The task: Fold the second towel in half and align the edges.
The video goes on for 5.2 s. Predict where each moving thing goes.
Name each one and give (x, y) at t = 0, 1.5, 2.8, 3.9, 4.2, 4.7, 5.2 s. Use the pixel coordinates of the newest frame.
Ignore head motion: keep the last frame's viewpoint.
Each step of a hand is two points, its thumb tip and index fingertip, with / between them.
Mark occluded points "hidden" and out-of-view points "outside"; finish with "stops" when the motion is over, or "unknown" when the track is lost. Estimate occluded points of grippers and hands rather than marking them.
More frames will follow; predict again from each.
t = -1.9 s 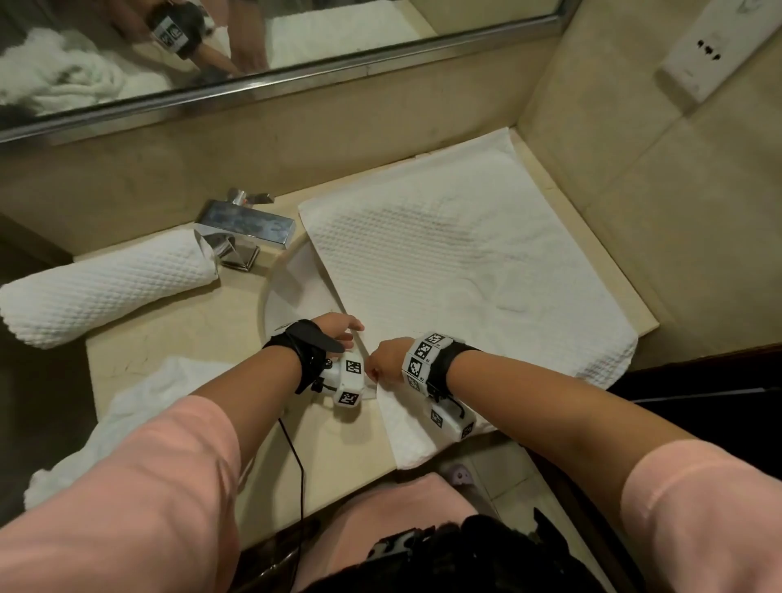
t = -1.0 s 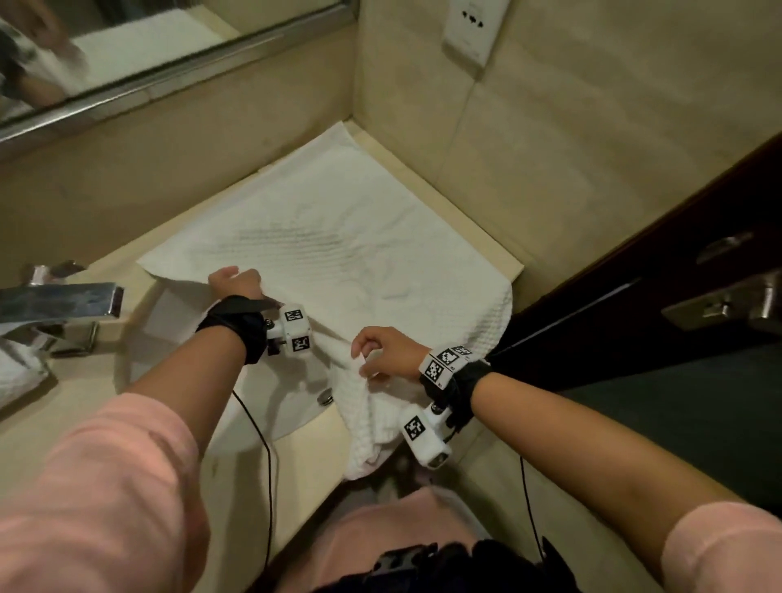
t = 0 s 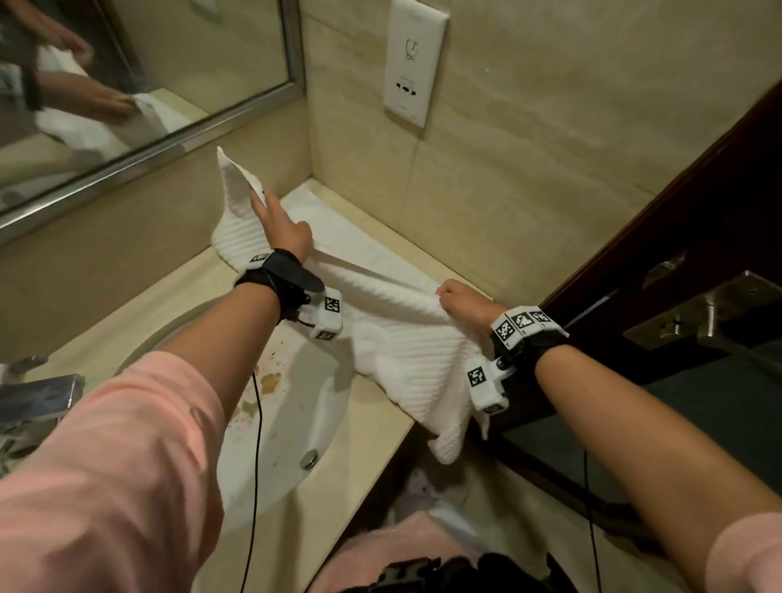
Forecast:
left hand: (296, 227)/(265, 192) (233, 246)/(225, 242) (221, 244)/(221, 239) (270, 230)/(270, 227) (256, 224)/(254, 223) (255, 215)/(255, 211) (309, 228)/(297, 221)
right hand: (442, 300)/(437, 302) (301, 189)/(308, 190) (302, 194)/(316, 197) (390, 256)/(393, 258) (392, 258)/(394, 258) (387, 258)/(394, 260) (388, 258)/(403, 259)

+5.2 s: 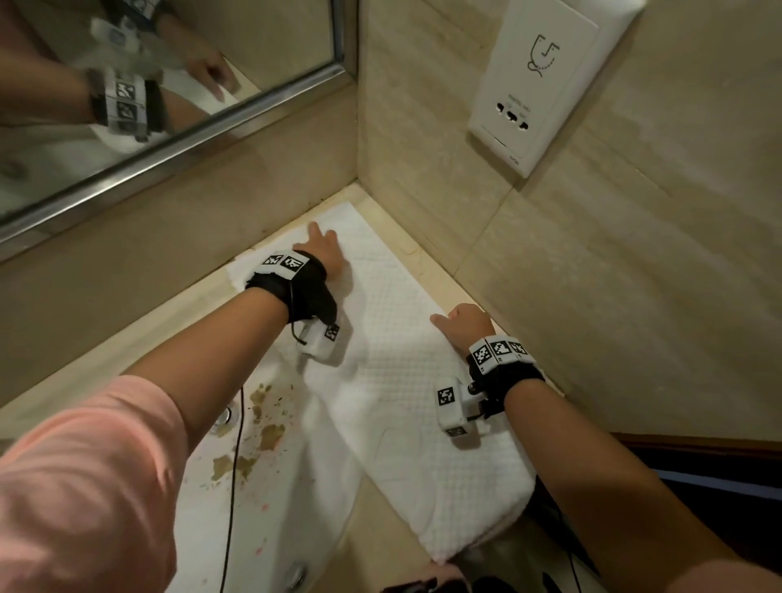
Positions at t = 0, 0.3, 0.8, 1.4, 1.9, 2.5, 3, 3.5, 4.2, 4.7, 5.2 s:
white textured towel: (393, 373) (396, 373) (413, 366) (402, 358) (401, 361) (410, 360) (423, 364) (418, 364) (409, 370) (419, 380) (437, 398)
left hand: (339, 262)/(327, 246) (424, 296)/(435, 286) (431, 305)/(431, 302) (458, 361)/(440, 340) (474, 416)/(451, 345) (485, 404)/(471, 349) (527, 388)/(517, 378) (518, 385)/(518, 378) (521, 419)/(523, 396) (537, 457)/(518, 394) (522, 463)/(515, 392)
right hand: (435, 318)/(455, 328) (458, 349)/(468, 353) (469, 344)/(475, 350) (510, 411)/(518, 410) (566, 440)/(566, 447) (561, 427)/(560, 435) (549, 422)/(557, 436) (548, 419)/(550, 431) (540, 424)/(536, 428) (543, 482)/(538, 475) (572, 540)/(570, 524)

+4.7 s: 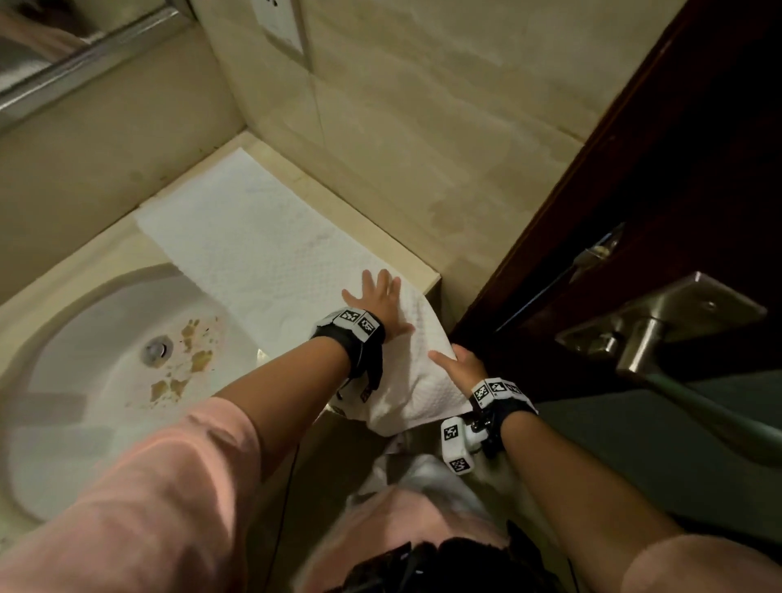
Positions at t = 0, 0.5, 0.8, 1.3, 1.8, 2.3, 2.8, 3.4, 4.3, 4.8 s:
white textured towel: (299, 275) (309, 282) (309, 305) (336, 334) (344, 342) (353, 358) (359, 361) (359, 353) (359, 365) (354, 357)
left hand: (412, 325)/(394, 278) (403, 335)/(392, 277) (386, 347)/(387, 323) (354, 451)/(353, 449) (415, 442)/(429, 435) (400, 469)/(412, 460) (413, 468)/(428, 453) (422, 459)/(432, 441) (413, 491)/(404, 492) (410, 496)/(385, 509)
right hand: (427, 352)/(433, 354) (444, 386)/(454, 383) (442, 392)/(449, 390) (446, 403)/(444, 399) (470, 382)/(458, 397) (490, 412)/(477, 418) (495, 421)/(494, 421) (506, 429)/(486, 434) (483, 433)/(488, 448) (489, 433)/(498, 429)

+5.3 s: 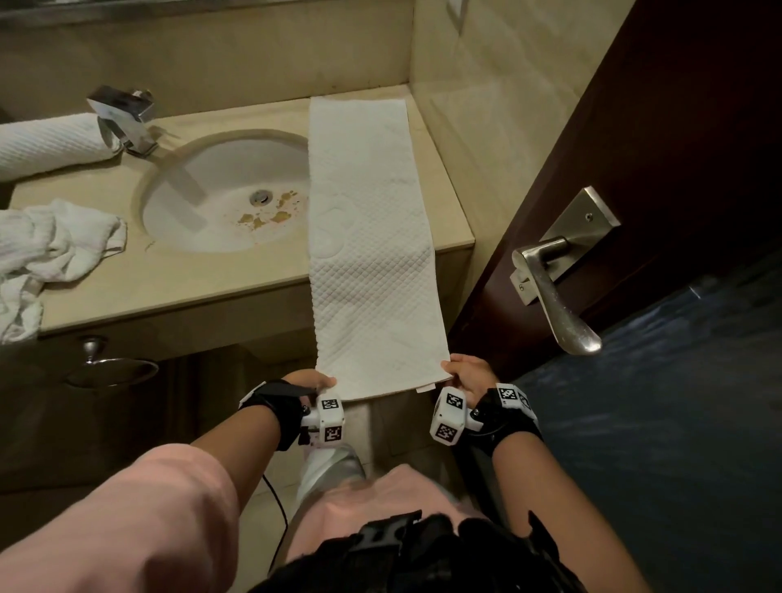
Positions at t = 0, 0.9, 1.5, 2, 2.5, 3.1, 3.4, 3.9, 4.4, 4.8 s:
white textured towel: (369, 238) (369, 229) (369, 217) (366, 205) (366, 206) (370, 209) (372, 210) (370, 221) (368, 233) (369, 243)
left hand: (335, 387)/(326, 391) (330, 355)/(327, 354) (332, 294)/(329, 299) (329, 284)/(326, 292) (321, 284)/(321, 295) (334, 316)/(327, 306) (335, 322)/(327, 319) (329, 319)/(330, 336) (345, 340)/(351, 347) (347, 352)/(342, 369)
right hand: (442, 368)/(443, 362) (442, 365)/(445, 373) (428, 350)/(431, 351) (418, 285)/(420, 292) (435, 283)/(435, 288) (430, 302)/(438, 304) (412, 307)/(423, 317) (428, 306)/(431, 317) (408, 328)/(416, 341) (428, 339)/(435, 350)

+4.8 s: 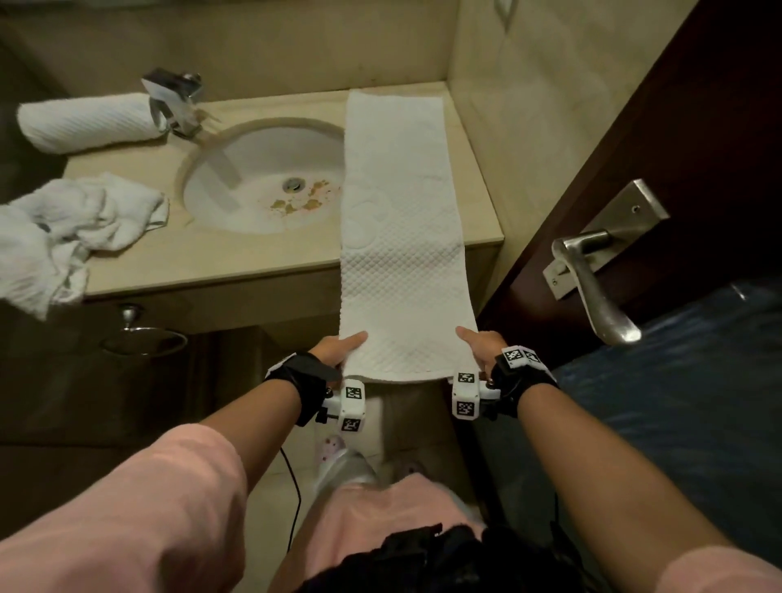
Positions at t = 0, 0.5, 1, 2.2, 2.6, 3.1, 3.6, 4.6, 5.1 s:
white textured towel: (401, 232) (395, 231) (383, 239) (394, 221) stops
left hand: (372, 336)/(365, 353) (353, 347)/(346, 361) (341, 349)/(335, 364) (336, 337)/(337, 317) (332, 320)/(331, 325) (333, 333)/(331, 334) (330, 333)/(323, 315) (338, 324)/(331, 339) (342, 319)/(334, 324)
right hand: (452, 330)/(458, 343) (458, 341)/(461, 350) (462, 347)/(459, 361) (470, 334)/(465, 315) (472, 321)/(471, 324) (457, 336)/(462, 338) (455, 329)/(449, 331) (446, 334)/(450, 328) (446, 326)/(452, 328)

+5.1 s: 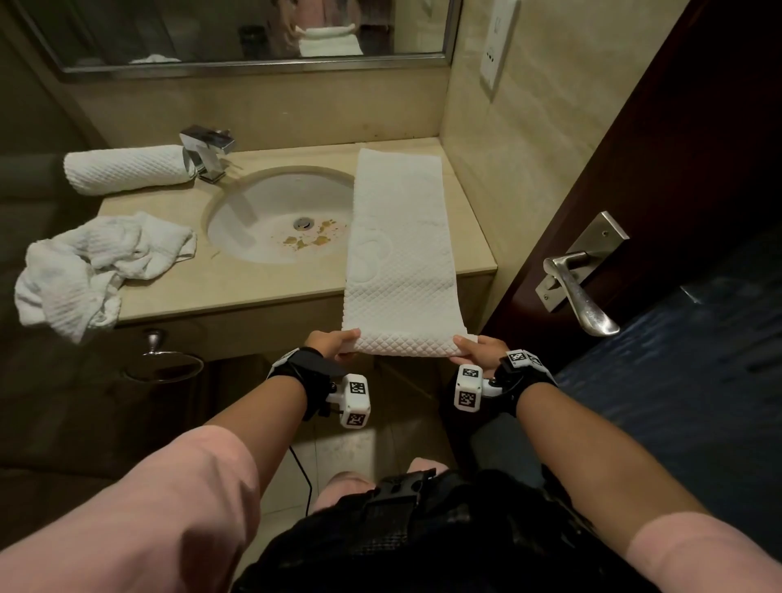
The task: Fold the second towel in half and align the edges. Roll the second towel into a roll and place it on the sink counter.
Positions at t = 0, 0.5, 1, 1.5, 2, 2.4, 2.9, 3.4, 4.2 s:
white textured towel: (401, 253) (399, 253) (394, 247) (405, 244) (401, 238) stops
left hand: (361, 336)/(352, 341) (358, 339)/(348, 342) (347, 326)/(351, 321) (360, 335)/(356, 323) (361, 312)/(356, 314) (359, 313)/(352, 317) (351, 312)/(345, 308) (377, 330)/(356, 307) (406, 327)/(403, 310)
right hand: (453, 342)/(457, 345) (448, 336)/(453, 346) (446, 331)/(455, 331) (450, 323)/(447, 325) (445, 328)/(450, 321) (441, 318)/(447, 326) (436, 324)/(447, 333) (438, 314)/(445, 322) (431, 300)/(445, 289)

